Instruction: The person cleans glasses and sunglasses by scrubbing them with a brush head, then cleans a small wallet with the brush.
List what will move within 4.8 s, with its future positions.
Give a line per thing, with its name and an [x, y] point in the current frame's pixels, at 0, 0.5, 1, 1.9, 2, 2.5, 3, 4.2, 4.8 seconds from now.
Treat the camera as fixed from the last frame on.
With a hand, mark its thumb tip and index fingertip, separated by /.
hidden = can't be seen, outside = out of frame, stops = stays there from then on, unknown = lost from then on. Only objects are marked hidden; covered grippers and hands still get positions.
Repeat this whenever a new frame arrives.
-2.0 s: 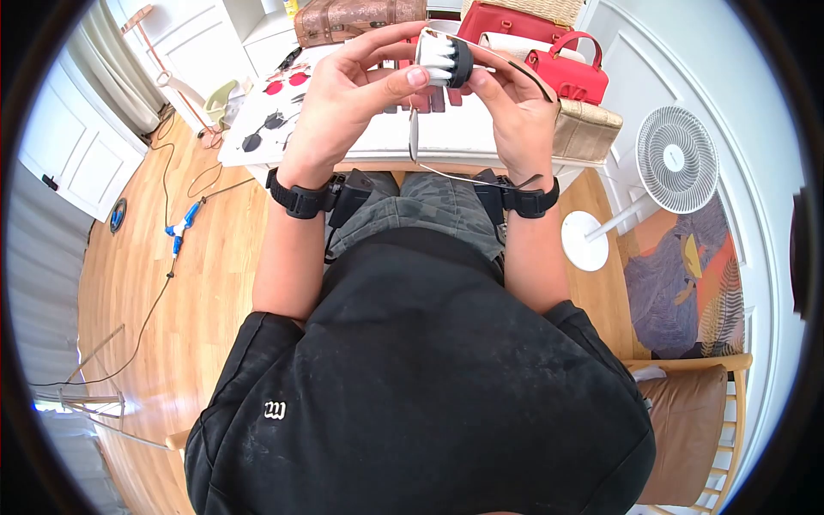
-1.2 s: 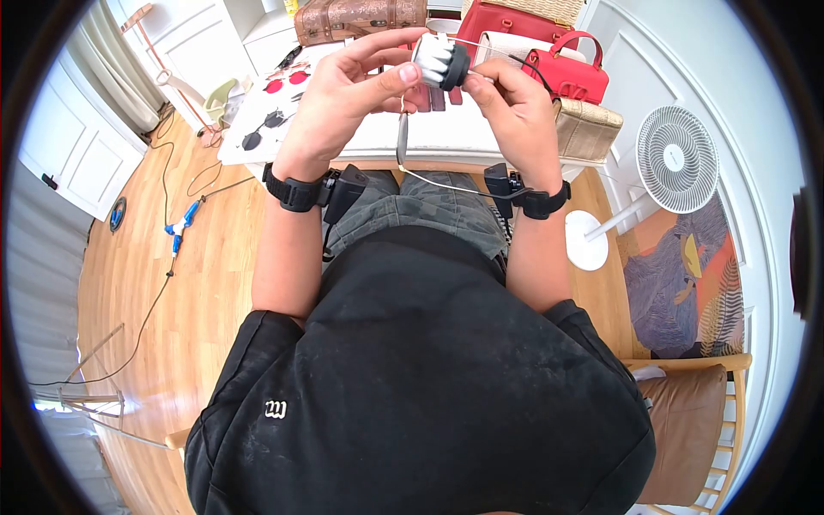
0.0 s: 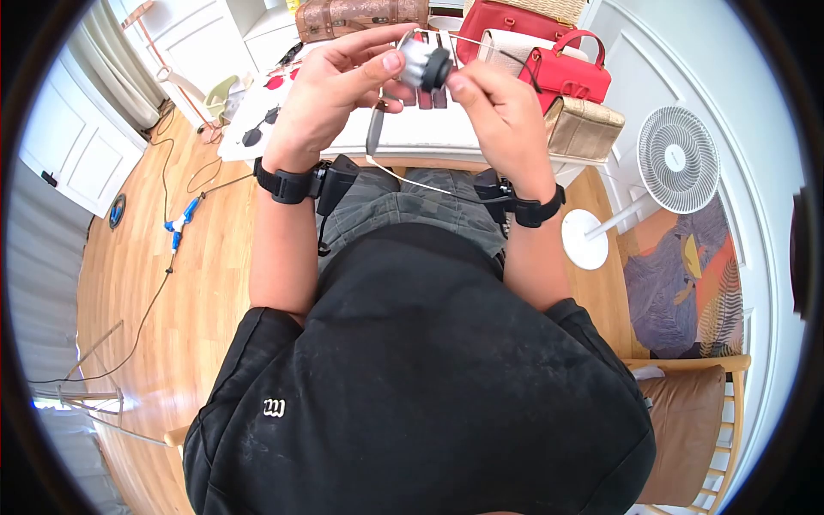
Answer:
round black brush head with white bristles: [426, 66] [427, 78] [394, 98] [459, 74] [453, 76] [457, 77] [450, 87] [434, 92] [434, 95]
dark-lens metal-frame sunglasses: [385, 93] [395, 76] [376, 58] [342, 63] [347, 69] [254, 78] [240, 82] [290, 106] [290, 106]
left hand: [400, 57]/[412, 32] [406, 46]/[423, 27] [359, 22]/[394, 9] [311, 52]/[344, 44] [317, 57]/[346, 51] [237, 67]/[239, 67] [229, 78]/[229, 81] [269, 99]/[268, 98] [269, 85]/[268, 85]
right hand: [453, 81]/[457, 94] [452, 87]/[466, 107] [426, 102]/[437, 115] [492, 58]/[487, 87] [485, 61]/[464, 73] [487, 62]/[473, 83] [476, 64]/[470, 93] [459, 68]/[457, 99] [455, 74]/[453, 103]

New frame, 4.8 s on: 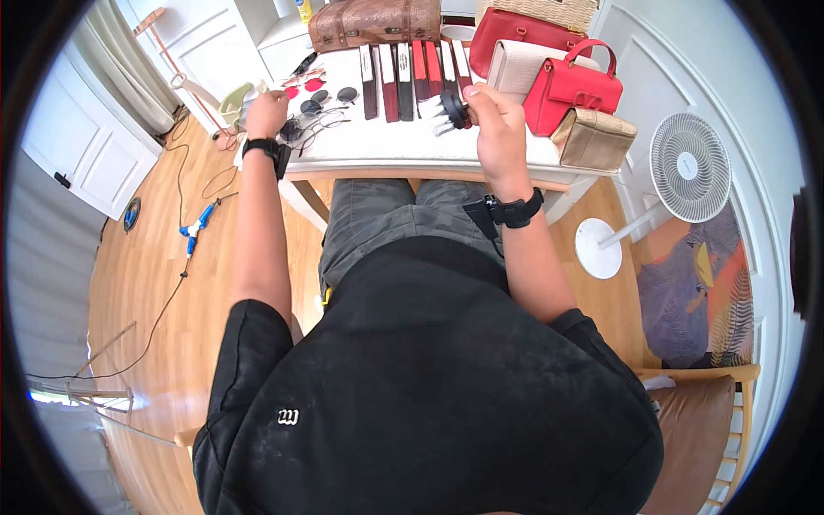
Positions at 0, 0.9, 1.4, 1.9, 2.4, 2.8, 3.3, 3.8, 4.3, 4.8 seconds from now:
round black brush head with white bristles: [447, 111] [442, 119] [453, 110] [491, 82] [470, 82] [480, 77] [467, 88] [468, 75] [454, 77] [480, 69]
red-lens round sunglasses: [301, 88] [302, 98] [306, 58] outside [407, 68] [425, 70] [417, 74] [453, 95] [443, 87] [460, 104]
left hand: [283, 96]/[283, 96] [299, 99]/[291, 95] [298, 59]/[291, 57] outside [394, 64]/[395, 60] [422, 86]/[405, 72] [410, 91]/[398, 71] [452, 96]/[458, 103] [449, 98]/[446, 89] [458, 111]/[457, 104]
right hand: [467, 89]/[466, 118] [458, 97]/[460, 125] [472, 88]/[470, 116] [530, 74]/[498, 73] [514, 71]/[483, 87] [524, 69]/[497, 91] [504, 75]/[483, 99] [496, 72]/[500, 78] [460, 97]/[461, 60] [472, 91]/[484, 55]

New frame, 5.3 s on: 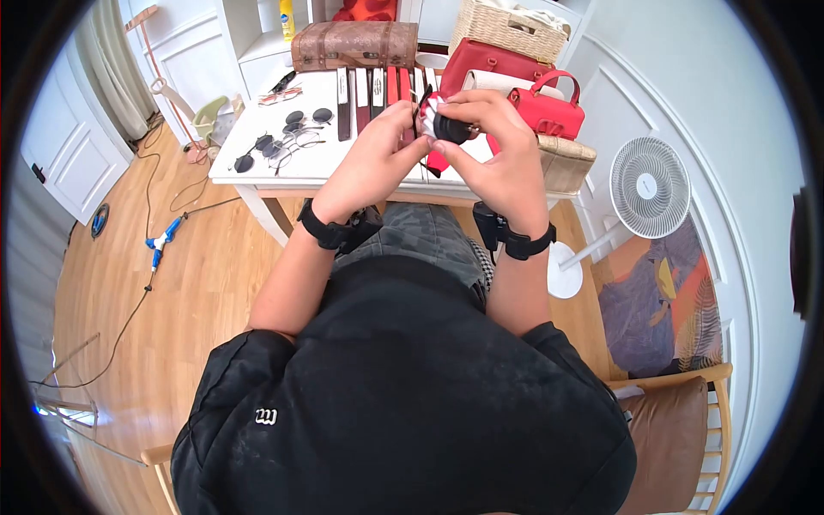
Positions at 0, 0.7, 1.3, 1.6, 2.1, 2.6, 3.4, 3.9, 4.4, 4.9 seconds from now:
round black brush head with white bristles: [442, 122] [452, 119] [459, 135] [454, 116] [475, 112] [461, 130] [486, 114] [525, 107] [457, 176] [466, 151]
red-lens round sunglasses: [431, 139] [415, 106] [424, 105] [439, 135] [448, 141] [447, 145] [457, 158] [451, 142] [428, 135] [415, 143]
left hand: [431, 139]/[427, 126] [415, 103]/[421, 100] [420, 102]/[426, 97] [444, 132]/[444, 129] [443, 147]/[445, 138] [447, 152]/[450, 141] [459, 165]/[455, 154] [450, 153]/[453, 140] [407, 118]/[440, 97] [390, 97]/[421, 94]
right hand: [447, 142]/[450, 105] [446, 136]/[452, 102] [456, 159]/[459, 123] [449, 139]/[464, 102] [463, 130]/[482, 100] [445, 158]/[459, 122] [471, 139]/[492, 103] [518, 115]/[536, 90] [429, 149]/[417, 151] [439, 146]/[442, 146]

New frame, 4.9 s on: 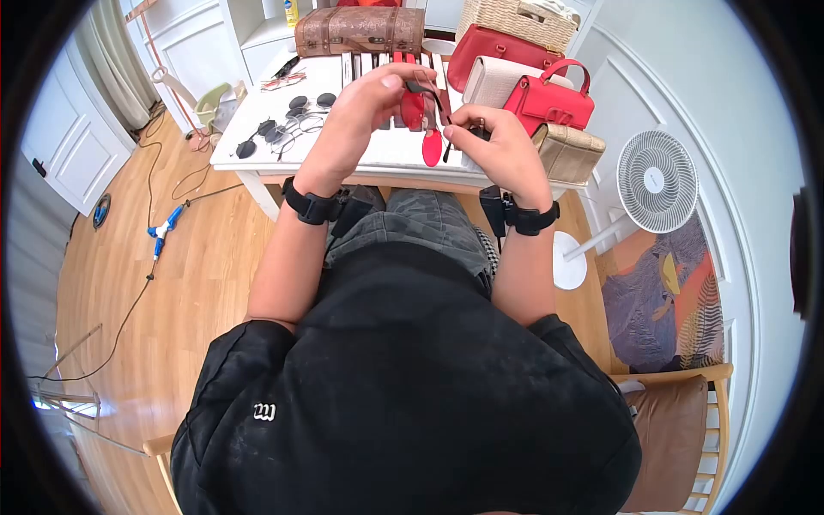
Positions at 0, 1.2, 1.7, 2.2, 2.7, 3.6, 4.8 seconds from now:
round black brush head with white bristles: [475, 136] [468, 155] [484, 138] [498, 124] [496, 122] [489, 89] [449, 79]
red-lens round sunglasses: [424, 127] [397, 150] [405, 120] [444, 144] [437, 146] [394, 92] [417, 89]
left hand: [398, 79]/[430, 77] [393, 78]/[386, 111] [344, 82]/[353, 92] [368, 128]/[384, 137] [440, 137]/[448, 158] [388, 99]/[385, 94] [418, 98]/[412, 97]
right hand: [448, 131]/[451, 131] [447, 180]/[438, 164] [466, 126]/[468, 119] [476, 110]/[480, 104] [471, 117]/[474, 105] [493, 88]/[512, 69] [453, 93]/[467, 75]

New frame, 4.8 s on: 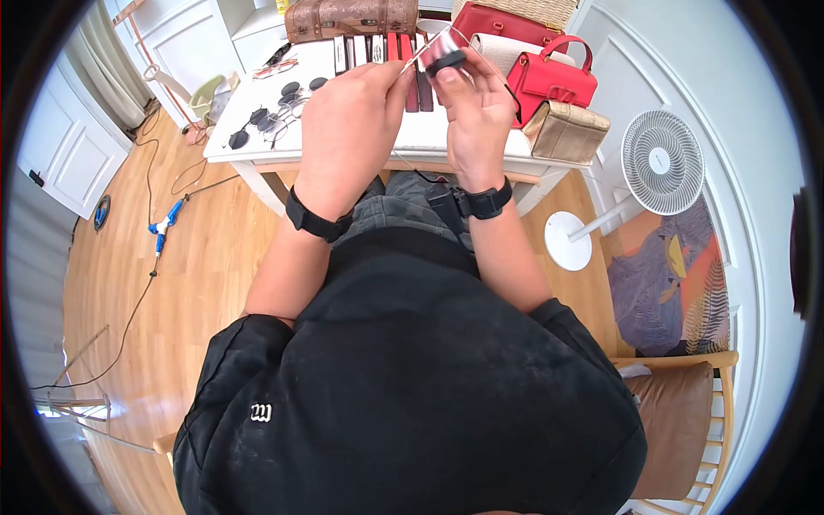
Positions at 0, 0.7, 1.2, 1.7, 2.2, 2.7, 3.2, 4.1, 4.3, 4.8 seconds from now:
round black brush head with white bristles: [442, 55] [448, 60] [449, 68] [451, 60] [411, 90] [401, 86] [417, 74] [413, 105] [440, 108] [477, 112]
red-lens round sunglasses: [407, 67] [399, 70] [408, 69] [405, 71] [400, 39] [409, 36] [417, 38] [420, 45] [402, 45] [411, 78]
left hand: [408, 76]/[402, 76] [409, 78]/[407, 90] [414, 76]/[411, 89] [415, 80]/[412, 91] [393, 44]/[418, 41] [385, 47]/[419, 40] [381, 45]/[424, 43] [398, 48]/[433, 51] [376, 42]/[403, 43] [411, 84]/[401, 80]
right hand: [446, 70]/[461, 51] [447, 73]/[471, 48] [452, 76]/[469, 56] [464, 69]/[482, 53] [407, 108]/[434, 68] [384, 115]/[409, 79] [406, 95]/[436, 68] [406, 127]/[420, 87] [442, 122]/[438, 86] [451, 105]/[441, 81]

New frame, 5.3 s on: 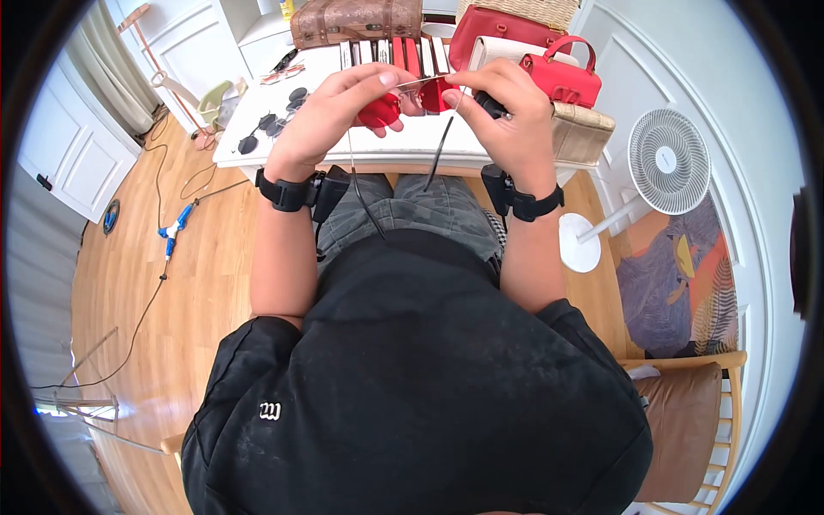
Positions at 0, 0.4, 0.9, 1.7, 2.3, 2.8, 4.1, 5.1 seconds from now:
round black brush head with white bristles: [491, 103] [494, 108] [488, 132] [489, 119] [492, 114] [472, 113] [453, 123] [446, 133]
red-lens round sunglasses: [408, 98] [418, 112] [429, 122] [425, 134] [292, 69] [270, 97] [277, 100] [277, 100]
pale-lens rose-gold glasses: [282, 75] [282, 75] [282, 75] [282, 75] [282, 75] [282, 75] [293, 12] [427, 69]
left hand: [391, 71]/[412, 84] [371, 46]/[412, 100] [424, 97]/[432, 114] [422, 117]/[429, 125] [280, 61]/[285, 58] [269, 91]/[267, 83] [284, 61]/[282, 62] [404, 80]/[407, 96]
right hand: [447, 101]/[455, 83] [456, 103]/[455, 75] [469, 92]/[459, 102] [454, 116]/[466, 120] [474, 84]/[476, 97] [449, 95]/[455, 102] [440, 114]/[443, 120] [429, 102]/[418, 100]

